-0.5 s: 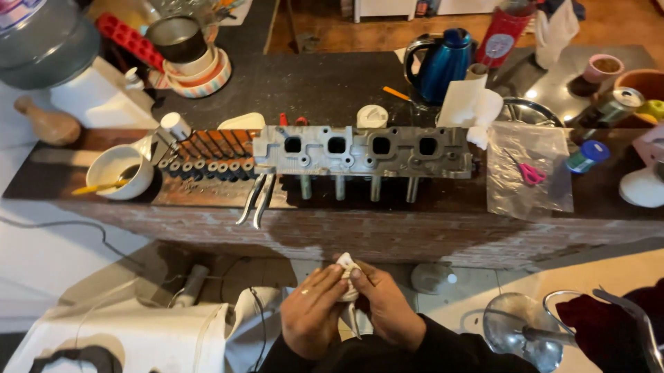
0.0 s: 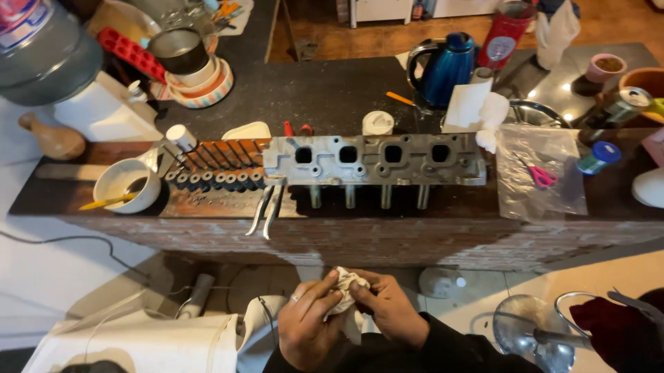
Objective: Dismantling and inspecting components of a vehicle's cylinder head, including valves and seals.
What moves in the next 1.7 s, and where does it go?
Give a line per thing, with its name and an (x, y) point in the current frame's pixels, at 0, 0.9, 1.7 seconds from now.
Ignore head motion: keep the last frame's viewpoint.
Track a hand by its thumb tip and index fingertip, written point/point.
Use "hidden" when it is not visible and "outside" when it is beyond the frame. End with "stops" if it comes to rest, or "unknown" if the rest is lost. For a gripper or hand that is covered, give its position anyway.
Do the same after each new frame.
crumpled white paper towel: (348, 287) (322, 329) outside
left hand: (343, 310)/(341, 288) (324, 335)/(312, 324) outside
right hand: (350, 294)/(335, 275) (332, 309)/(316, 326) (358, 312)/(353, 311)

